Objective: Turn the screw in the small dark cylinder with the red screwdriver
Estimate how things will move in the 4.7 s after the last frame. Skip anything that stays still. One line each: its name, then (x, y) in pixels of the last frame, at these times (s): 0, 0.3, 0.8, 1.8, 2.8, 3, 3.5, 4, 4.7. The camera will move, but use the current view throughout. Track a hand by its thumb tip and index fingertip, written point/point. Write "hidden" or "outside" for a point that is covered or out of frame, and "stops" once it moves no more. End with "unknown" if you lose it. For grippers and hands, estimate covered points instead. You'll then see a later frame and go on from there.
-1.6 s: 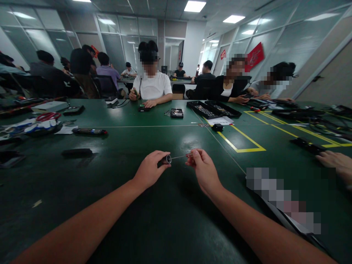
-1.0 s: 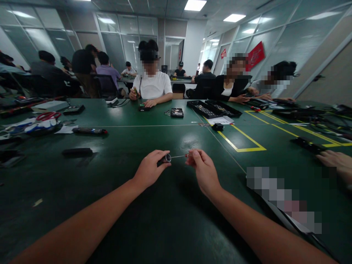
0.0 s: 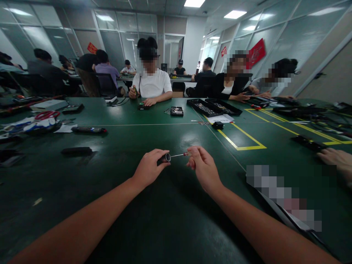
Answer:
small red screwdriver: (185, 154) (184, 154) (188, 153) (186, 153) (186, 156) (186, 155) (185, 157) (185, 155) (192, 151)
right hand: (191, 147)/(187, 152) (189, 150)/(187, 150) (195, 146)/(194, 151) (193, 148)/(189, 151) (191, 149)/(189, 149) (192, 149)/(188, 151) (190, 153)/(186, 154) (192, 150)/(187, 152) (198, 144)/(196, 149)

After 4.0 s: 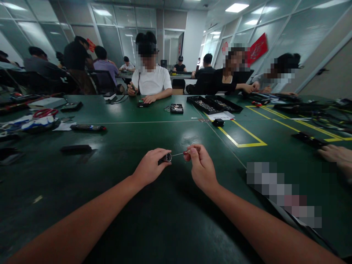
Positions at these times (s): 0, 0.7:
small red screwdriver: (185, 153) (192, 148)
right hand: (192, 147)/(188, 149) (198, 141)/(196, 146)

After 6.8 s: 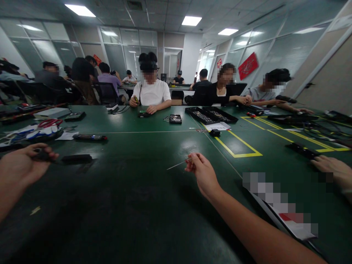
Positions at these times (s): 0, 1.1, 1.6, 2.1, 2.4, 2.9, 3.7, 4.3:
small dark cylinder with silver rim: (43, 155) (164, 164) (164, 165) (163, 166) (162, 168) (164, 167) (165, 168) (161, 166)
left hand: (40, 150)/(45, 145) (164, 168)/(168, 157) (164, 169)/(168, 160) (164, 170)/(168, 160) (164, 170)/(169, 161) (166, 172)/(169, 161) (166, 172)/(169, 161) (163, 168)/(166, 160)
right hand: (191, 152)/(188, 157) (190, 155)/(188, 155) (184, 161)/(184, 159) (186, 162)/(183, 157) (185, 162)/(181, 161) (187, 162)/(184, 159) (195, 153)/(190, 156) (191, 157)/(187, 160)

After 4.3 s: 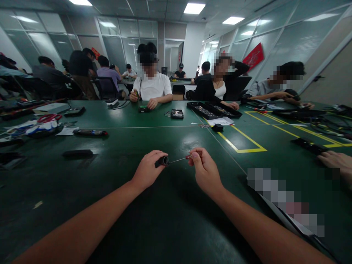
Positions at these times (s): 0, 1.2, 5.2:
small red screwdriver: (187, 158) (193, 151) (188, 155)
left hand: (165, 164)/(168, 156) (170, 170)/(171, 164) unknown
right hand: (194, 152)/(190, 155) (200, 147)/(196, 149) (195, 150)/(191, 152)

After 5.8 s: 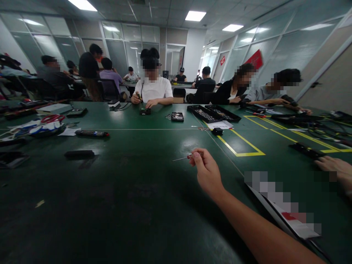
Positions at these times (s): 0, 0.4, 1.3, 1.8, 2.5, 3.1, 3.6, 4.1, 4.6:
small red screwdriver: (188, 157) (188, 159) (196, 160) (187, 161) (184, 164) (184, 164) (184, 165) (191, 158) (188, 160)
right hand: (195, 153)/(191, 154) (194, 153)/(190, 155) (201, 151)/(198, 155) (191, 158)/(189, 159) (190, 162)/(186, 157) (190, 162)/(185, 161) (189, 162)/(184, 162) (196, 150)/(194, 156) (194, 155)/(190, 158)

